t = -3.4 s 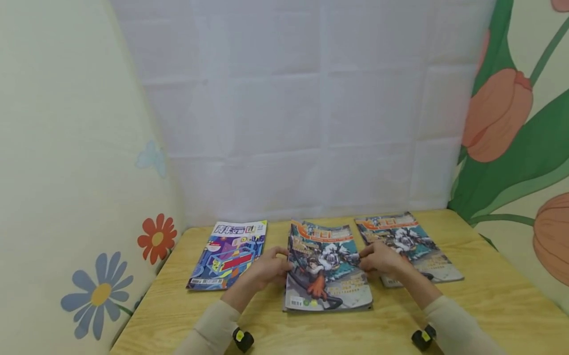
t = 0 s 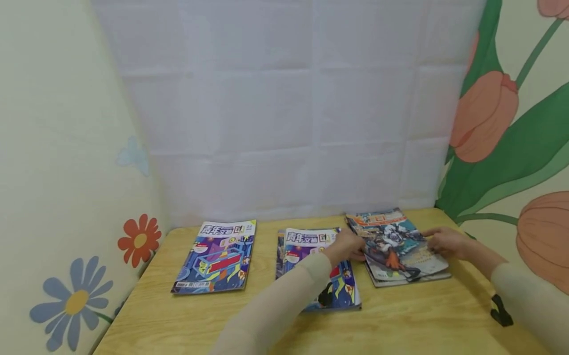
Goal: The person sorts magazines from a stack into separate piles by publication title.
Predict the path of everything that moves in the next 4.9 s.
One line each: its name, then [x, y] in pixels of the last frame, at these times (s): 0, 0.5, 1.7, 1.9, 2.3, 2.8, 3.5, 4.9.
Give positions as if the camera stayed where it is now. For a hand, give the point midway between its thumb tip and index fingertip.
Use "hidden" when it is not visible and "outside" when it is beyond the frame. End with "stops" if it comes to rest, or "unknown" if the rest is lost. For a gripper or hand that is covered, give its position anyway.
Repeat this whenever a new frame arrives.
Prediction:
purple illustrated magazine: [319, 268] [319, 268] [319, 268] [319, 268] [319, 269] [318, 269] [320, 265] [319, 249]
left hand: [343, 243] [337, 234] [273, 244] [266, 247] [264, 249] [265, 254] [273, 255] [269, 243]

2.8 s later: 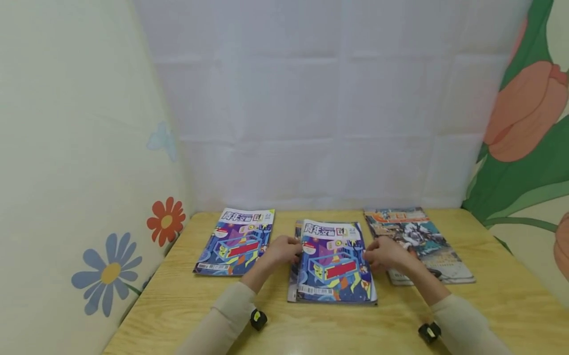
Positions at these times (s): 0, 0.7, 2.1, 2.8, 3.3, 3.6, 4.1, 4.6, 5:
purple illustrated magazine: [334, 261] [337, 258] [336, 242] [328, 234] [301, 229] [282, 228] [252, 231] [237, 237] [236, 239]
left hand: [282, 244] [290, 245] [287, 233] [279, 225] [254, 223] [238, 221] [213, 221] [198, 226] [196, 227]
right hand: [346, 253] [349, 256] [344, 233] [341, 233] [314, 232] [294, 230] [266, 234] [246, 242] [249, 244]

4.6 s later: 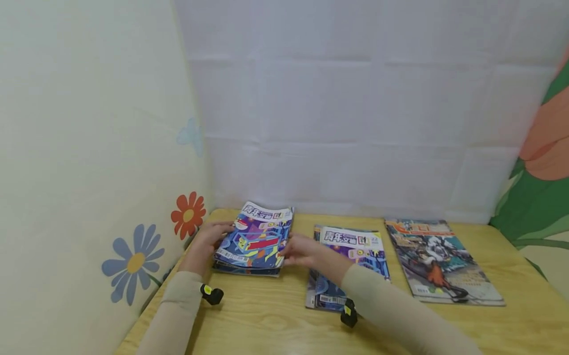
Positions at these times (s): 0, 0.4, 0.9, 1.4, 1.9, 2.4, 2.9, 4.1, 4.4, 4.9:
purple illustrated magazine: [354, 269] [354, 269] [354, 269] [354, 269] [354, 269] [354, 269] [354, 269] [355, 267] [355, 265] [355, 249]
left hand: [217, 223] [215, 224] [217, 221] [250, 217] [288, 237] [305, 250] [307, 253] [305, 251] [306, 246] [307, 231]
right hand: [265, 242] [268, 245] [293, 237] [330, 232] [359, 250] [366, 256] [366, 260] [365, 258] [366, 256] [366, 248]

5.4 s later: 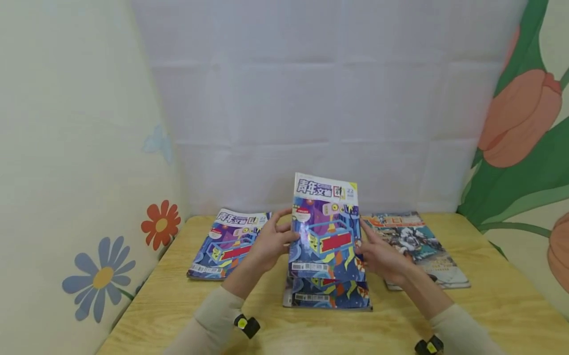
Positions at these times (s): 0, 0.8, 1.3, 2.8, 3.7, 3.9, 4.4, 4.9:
purple illustrated magazine: [326, 228] [285, 228] [261, 230] [231, 241] stops
left hand: [278, 219] [240, 219] [218, 221] [188, 234] [205, 221] [219, 222] [249, 237] [274, 247]
right hand: [339, 231] [305, 235] [277, 234] [241, 246] [283, 241] [296, 243] [329, 250] [343, 254]

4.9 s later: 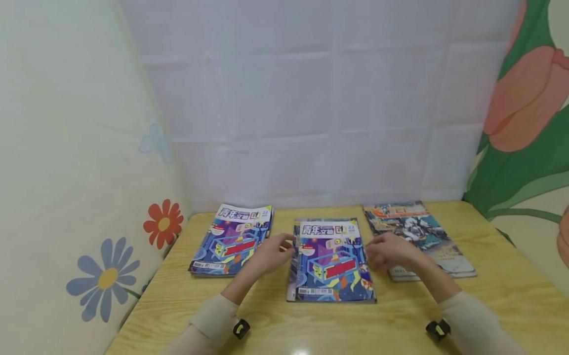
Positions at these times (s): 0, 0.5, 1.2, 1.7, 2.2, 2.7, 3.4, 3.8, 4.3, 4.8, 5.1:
purple illustrated magazine: [333, 260] [333, 260] [333, 260] [338, 258] [336, 249] [331, 240] [315, 227] [292, 227] [265, 226] [241, 233] [232, 234]
left hand: [277, 243] [283, 247] [281, 246] [290, 249] [288, 246] [283, 237] [265, 229] [245, 229] [222, 227] [198, 232] [190, 234]
right hand: [346, 248] [346, 254] [347, 256] [347, 255] [345, 253] [340, 244] [331, 235] [307, 234] [277, 234] [253, 241] [245, 243]

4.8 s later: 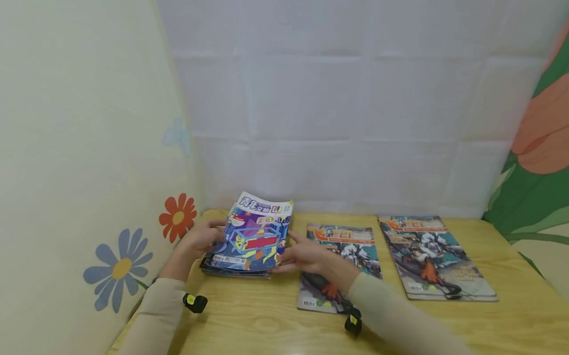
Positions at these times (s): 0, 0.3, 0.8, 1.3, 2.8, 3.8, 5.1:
orange-titled anime magazine: [342, 267] [342, 267] [342, 267] [342, 267] [342, 267] [345, 268] [387, 238]
left hand: [211, 229] [202, 230] [201, 231] [201, 230] [278, 250] [296, 259] [336, 236]
right hand: [266, 242] [258, 244] [253, 249] [267, 249] [361, 266] [359, 267] [403, 245]

